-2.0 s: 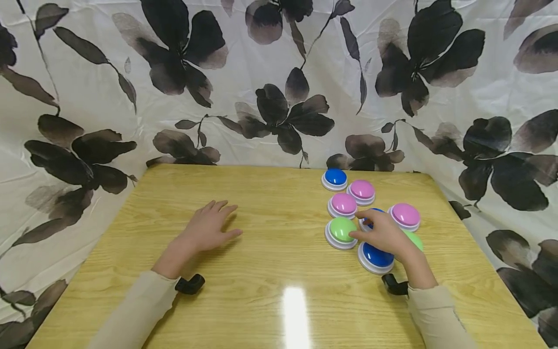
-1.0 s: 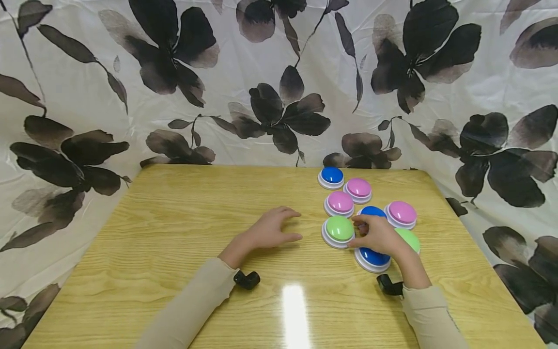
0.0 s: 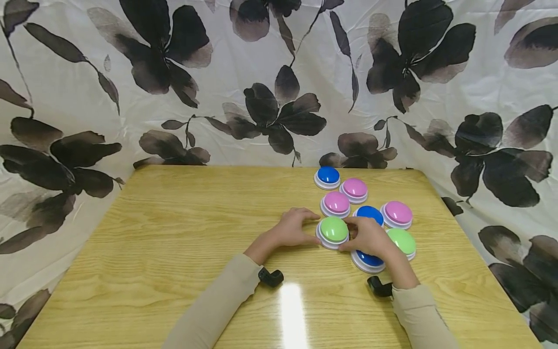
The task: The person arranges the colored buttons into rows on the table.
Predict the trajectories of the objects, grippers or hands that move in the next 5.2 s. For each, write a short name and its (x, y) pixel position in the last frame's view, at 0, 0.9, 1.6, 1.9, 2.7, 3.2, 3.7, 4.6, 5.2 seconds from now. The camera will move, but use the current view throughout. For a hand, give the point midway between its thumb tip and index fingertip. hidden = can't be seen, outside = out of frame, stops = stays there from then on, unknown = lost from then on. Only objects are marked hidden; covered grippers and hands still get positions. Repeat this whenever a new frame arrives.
green button with white base: (333, 232) (325, 230) (306, 223) (298, 217) (297, 196) (299, 195) (301, 197) stops
left hand: (312, 229) (310, 229) (292, 224) (284, 216) (283, 197) (285, 196) (286, 197) (286, 196) (295, 189)
right hand: (329, 234) (321, 233) (302, 226) (294, 219) (293, 198) (295, 196) (297, 197) (298, 196) (325, 185)

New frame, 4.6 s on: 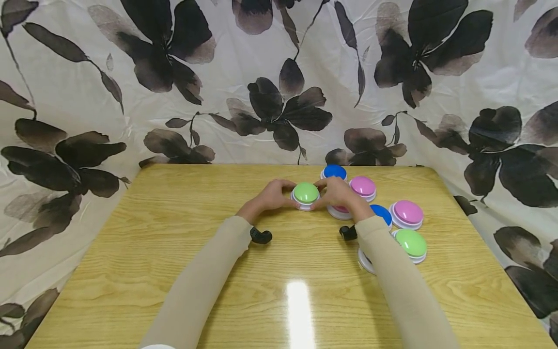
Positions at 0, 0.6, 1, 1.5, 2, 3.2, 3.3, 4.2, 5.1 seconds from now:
pink button with white base: (342, 206) (342, 206) (342, 206) (345, 203) (345, 203) (342, 200) (341, 198) (314, 184) (279, 183)
left hand: (291, 195) (300, 187) (315, 190) (325, 196) (329, 199) (327, 196) (326, 195) (303, 186) (270, 185)
right hand: (303, 194) (330, 183) (340, 191) (344, 199) (345, 202) (340, 199) (340, 198) (313, 185) (278, 184)

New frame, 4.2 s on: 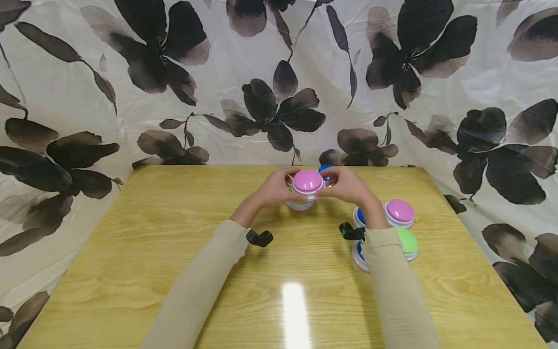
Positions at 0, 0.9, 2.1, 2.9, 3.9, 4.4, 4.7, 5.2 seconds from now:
pink button with white base: (308, 183) (274, 183) (269, 192) stops
left hand: (297, 185) (265, 185) (259, 193) (260, 196) (260, 197) (257, 194) (256, 186) (276, 201)
right hand: (307, 185) (272, 184) (266, 193) (267, 195) (267, 197) (269, 192) (279, 190) (314, 204)

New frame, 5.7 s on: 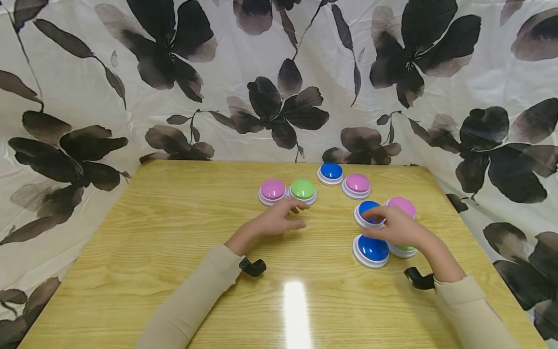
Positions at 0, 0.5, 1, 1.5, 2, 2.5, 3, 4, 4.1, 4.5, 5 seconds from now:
blue button with white base: (371, 249) (371, 249) (369, 247) (361, 245) (349, 241) (345, 241) (337, 237) (285, 228) (278, 227) (260, 217) (242, 193)
left hand: (299, 215) (317, 227) (326, 233) (334, 239) (333, 240) (330, 240) (323, 238) (275, 228) (269, 227) (249, 219) (232, 194)
right hand: (353, 224) (368, 241) (362, 246) (357, 244) (347, 242) (341, 242) (333, 238) (282, 230) (275, 229) (255, 218) (238, 195)

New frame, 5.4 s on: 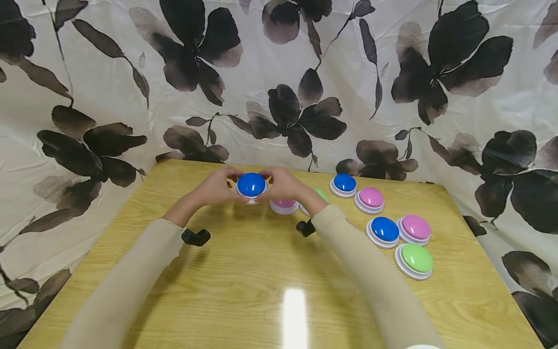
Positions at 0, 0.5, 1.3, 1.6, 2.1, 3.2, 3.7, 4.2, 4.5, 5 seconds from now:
left hand: (241, 188) (241, 187) (244, 192) (246, 194) (245, 195) (244, 191) (251, 184) (285, 196) (307, 208) (331, 227)
right hand: (248, 189) (247, 188) (250, 193) (251, 195) (252, 195) (255, 190) (283, 188) (314, 206) (332, 215) (372, 227)

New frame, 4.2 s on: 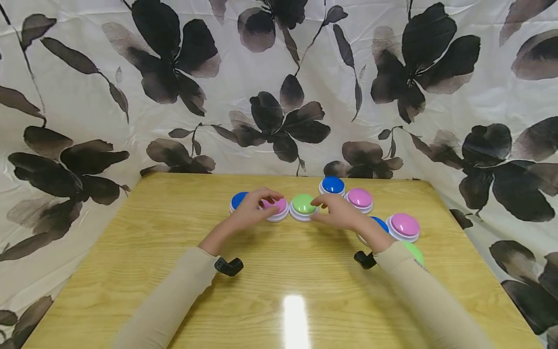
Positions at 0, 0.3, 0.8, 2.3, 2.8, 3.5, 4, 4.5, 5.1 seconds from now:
green button with white base: (408, 256) (408, 256) (408, 256) (396, 258) (387, 262) (370, 265) (362, 265) (337, 262) (295, 259)
left hand: (273, 202) (295, 213) (319, 231) (359, 249) (364, 255) (357, 264) (349, 265) (324, 261) (282, 259)
right hand: (302, 210) (320, 218) (361, 228) (392, 258) (384, 262) (366, 265) (358, 266) (333, 262) (290, 259)

